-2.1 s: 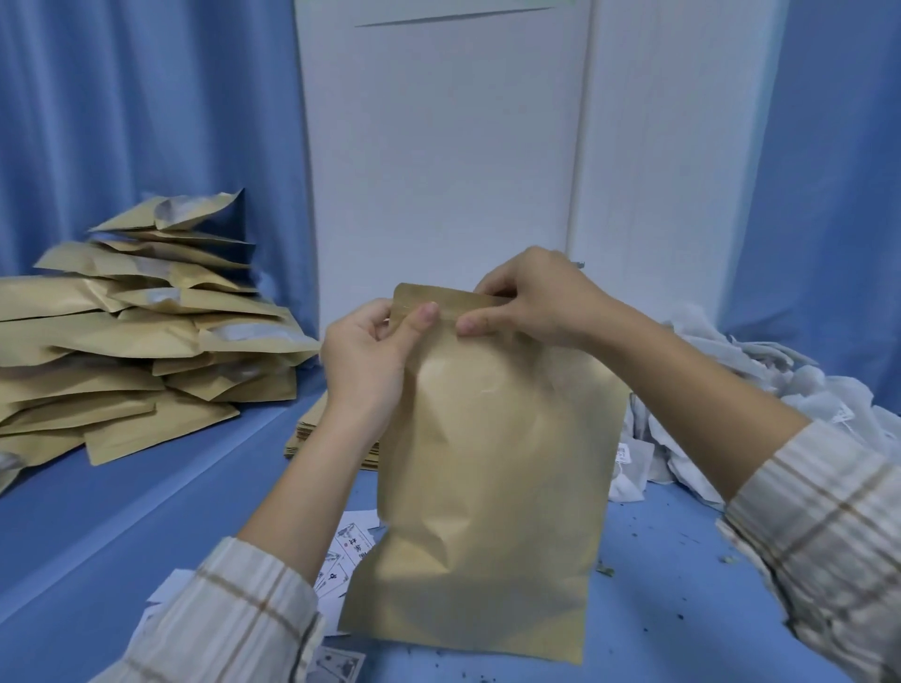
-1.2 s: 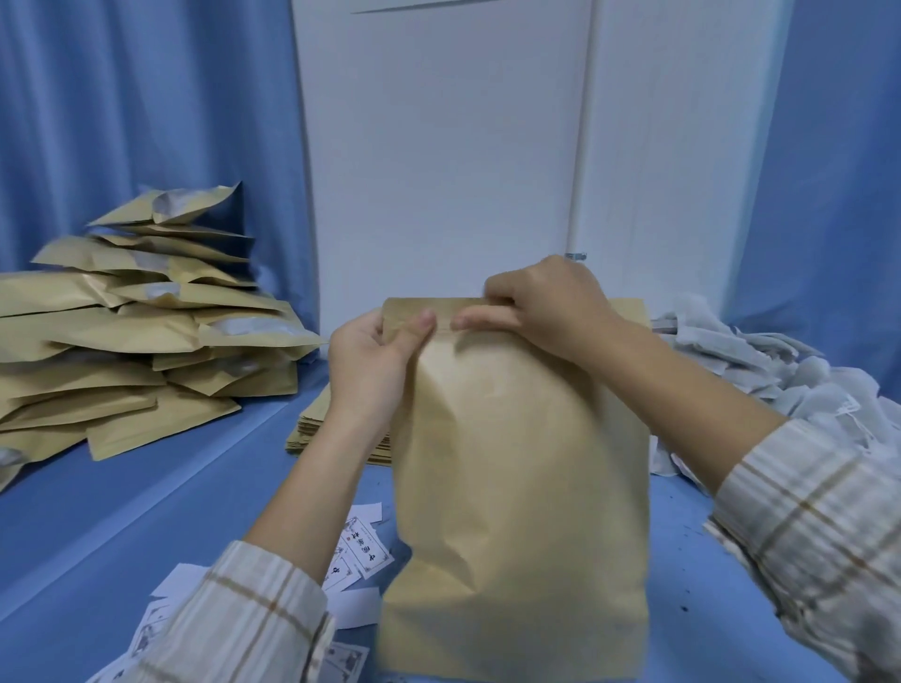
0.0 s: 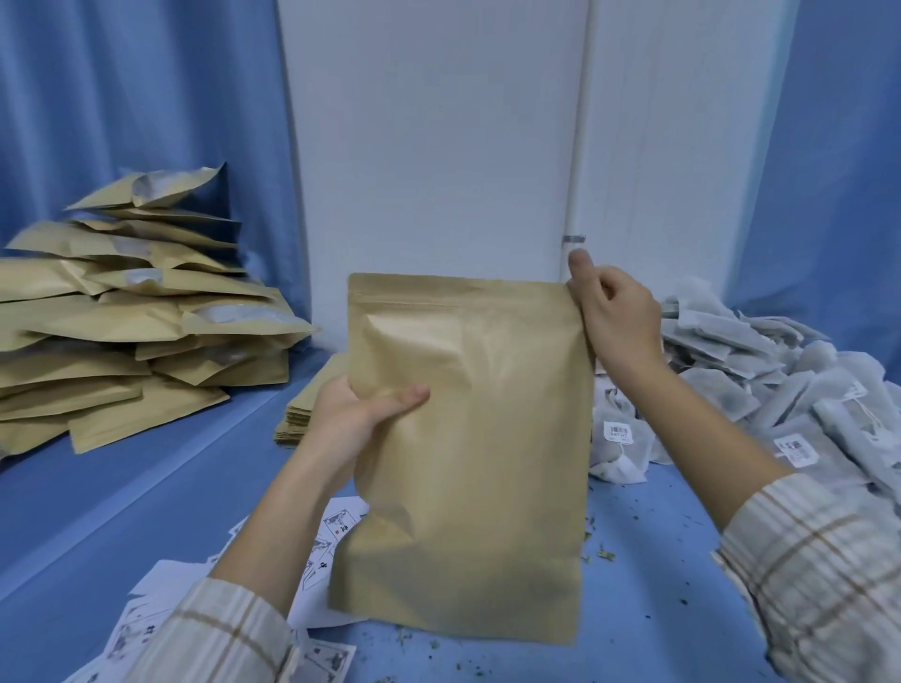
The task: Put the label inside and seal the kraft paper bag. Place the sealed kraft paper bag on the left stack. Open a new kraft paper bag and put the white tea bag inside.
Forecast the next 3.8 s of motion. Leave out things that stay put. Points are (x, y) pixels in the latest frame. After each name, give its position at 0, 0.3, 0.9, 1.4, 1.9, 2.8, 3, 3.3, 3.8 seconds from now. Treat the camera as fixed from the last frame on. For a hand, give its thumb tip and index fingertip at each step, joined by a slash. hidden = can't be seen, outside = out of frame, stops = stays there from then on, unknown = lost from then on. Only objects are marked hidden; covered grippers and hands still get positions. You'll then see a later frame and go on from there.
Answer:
kraft paper bag: (472, 453) (439, 408) (125, 357) outside outside outside outside hidden hidden
kraft paper bag: (321, 383) (321, 383) (321, 383) (321, 383) (370, 390) (284, 364) (322, 419) (335, 493) (350, 509)
left hand: (433, 395)/(416, 380) (379, 344)/(369, 339) outside/(70, 410) (41, 423)/(98, 416) (291, 427)/(298, 436) (303, 422)/(318, 335) (304, 445)/(352, 382) (356, 536)/(393, 471) (459, 481)/(436, 456)
right hand: (568, 251)/(565, 302) (521, 423)/(513, 421) (265, 360)/(268, 342) (23, 372)/(8, 427) (363, 432)/(384, 391) (420, 348)/(387, 352) (458, 383)/(435, 390) (470, 445)/(453, 462) (461, 489)/(458, 486)

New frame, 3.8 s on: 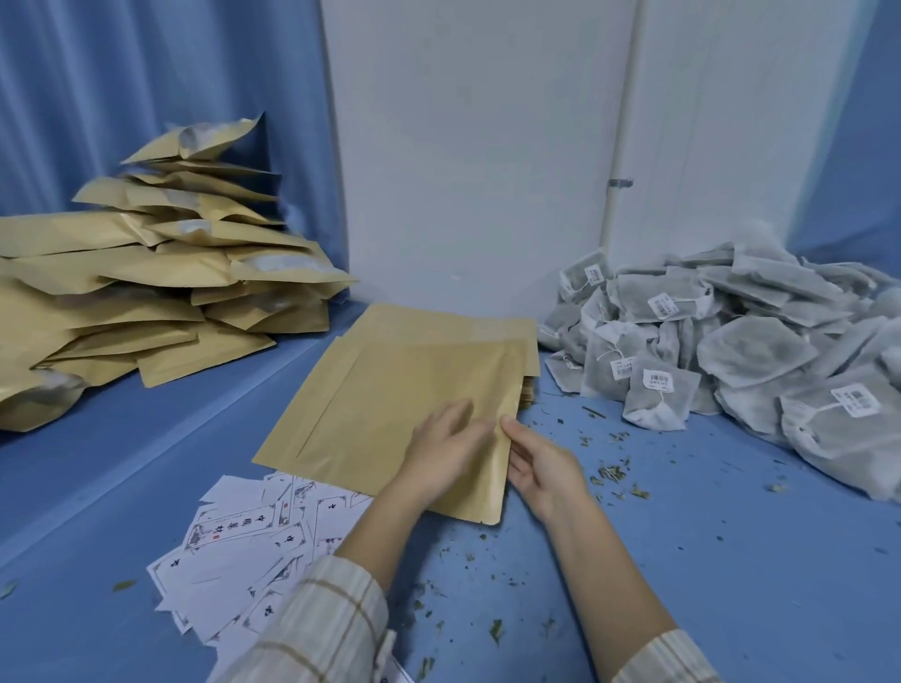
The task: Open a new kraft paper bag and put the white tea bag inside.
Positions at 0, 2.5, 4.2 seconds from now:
kraft paper bag: (394, 425) (477, 382) (517, 365)
left hand: (496, 413)/(473, 394) (553, 406)/(562, 313) (575, 380)/(580, 328)

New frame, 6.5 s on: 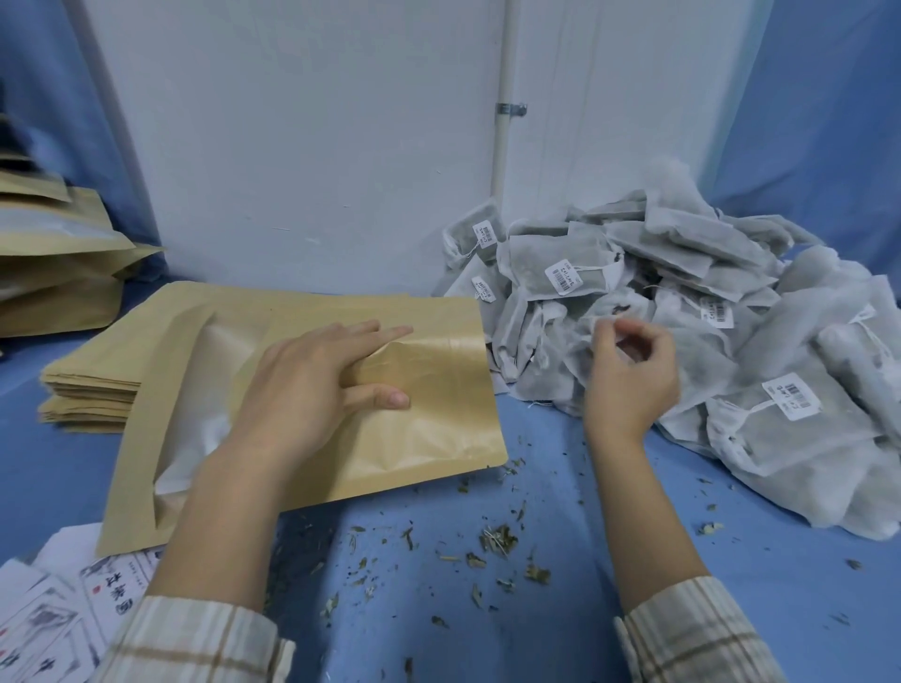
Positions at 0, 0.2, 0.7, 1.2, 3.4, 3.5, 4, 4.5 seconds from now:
kraft paper bag: (310, 408) (308, 402) (371, 397) (326, 388) (386, 389) (412, 377) (356, 421) outside
rounded white tea bag: (612, 327) (571, 334) (663, 393) (663, 393) hidden hidden hidden hidden
left hand: (415, 400)/(418, 323) (411, 393)/(409, 317) (456, 413)/(466, 323) (415, 385)/(415, 299) (478, 392)/(478, 303) (498, 397)/(504, 307) (466, 472)/(495, 326) outside
right hand: (611, 319)/(619, 319) (579, 315)/(605, 292) (461, 400)/(444, 382) (548, 376)/(583, 348) (523, 348)/(526, 344) unknown

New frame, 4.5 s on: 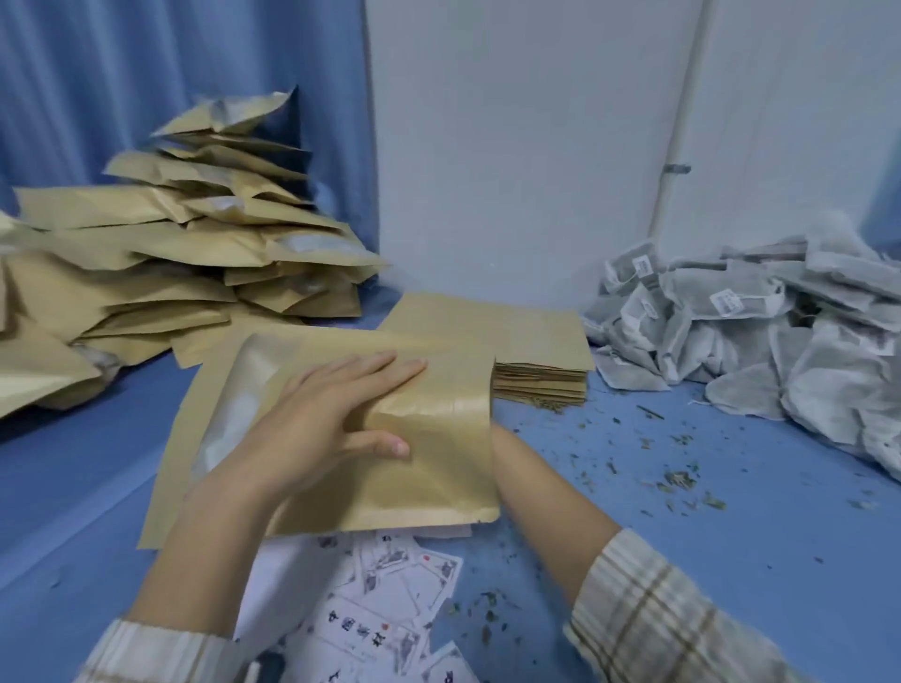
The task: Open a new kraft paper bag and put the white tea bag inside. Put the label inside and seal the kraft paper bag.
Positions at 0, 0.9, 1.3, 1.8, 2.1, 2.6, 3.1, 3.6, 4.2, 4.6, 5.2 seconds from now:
kraft paper bag: (331, 434) (221, 489) (245, 487) (261, 493) (254, 468) (376, 302) (503, 340) (543, 389) (572, 359) (587, 359) (604, 367)
white printed label: hidden (434, 458) (427, 441) hidden hidden hidden hidden hidden hidden hidden hidden
left hand: (416, 451)/(426, 346) (332, 472)/(343, 400) (341, 462)/(359, 401) (392, 570)/(416, 411) (382, 482)/(386, 390) (351, 208)/(351, 160) (348, 145)/(346, 129) (471, 215)/(458, 210) (498, 177)/(478, 204) (517, 184)/(502, 212) (496, 182)/(476, 220)

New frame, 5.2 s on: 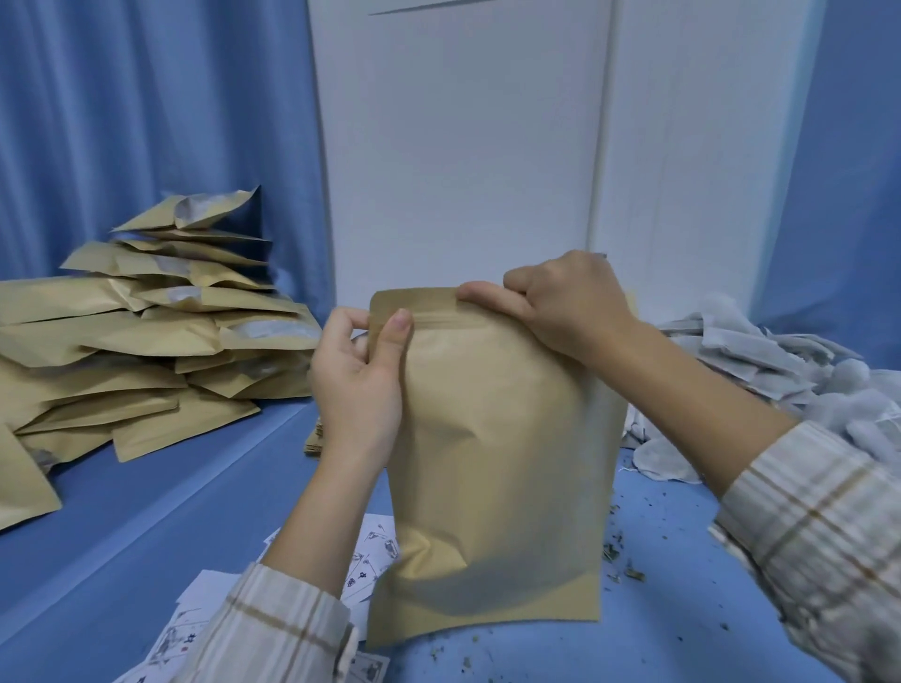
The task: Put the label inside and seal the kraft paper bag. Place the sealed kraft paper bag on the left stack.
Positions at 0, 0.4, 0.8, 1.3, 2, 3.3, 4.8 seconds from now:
kraft paper bag: (496, 462) (493, 467) (531, 474) (511, 469) (523, 480) outside outside
left hand: (398, 309)/(379, 343) (384, 317)/(367, 342) (429, 314)/(429, 347) (401, 319)/(404, 358) (423, 325)/(430, 351) outside/(80, 455) (347, 421)/(364, 427)
right hand: (460, 291)/(542, 306) (533, 263)/(600, 306) (442, 273)/(488, 310) (457, 265)/(502, 305) (567, 241)/(620, 303) (56, 316)/(60, 322) (358, 456)/(350, 449)

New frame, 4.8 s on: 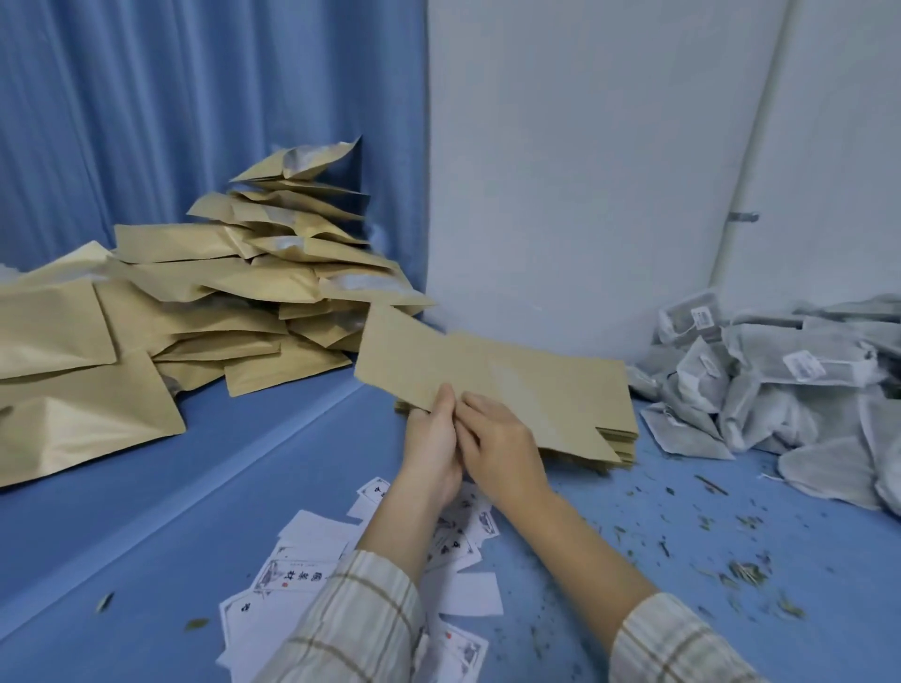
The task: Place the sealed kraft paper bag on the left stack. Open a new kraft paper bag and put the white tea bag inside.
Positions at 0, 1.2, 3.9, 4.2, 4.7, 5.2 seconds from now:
kraft paper bag: (493, 387) (511, 605) (670, 471) (694, 464) (704, 464) (694, 465)
white tea bag with barcode tag: (831, 470) (831, 470) (831, 470) (820, 464) (832, 447) (810, 429)
left hand: (449, 382)/(467, 390) (579, 470)/(561, 425) (697, 437)/(700, 395) (680, 437)/(678, 409) (701, 440)/(701, 407) (694, 442)/(694, 410)
right hand: (458, 420)/(450, 412) (567, 465)/(564, 463) (719, 444)/(698, 426) (815, 468)/(799, 448) (892, 426)/(880, 433) (879, 436)/(867, 429)

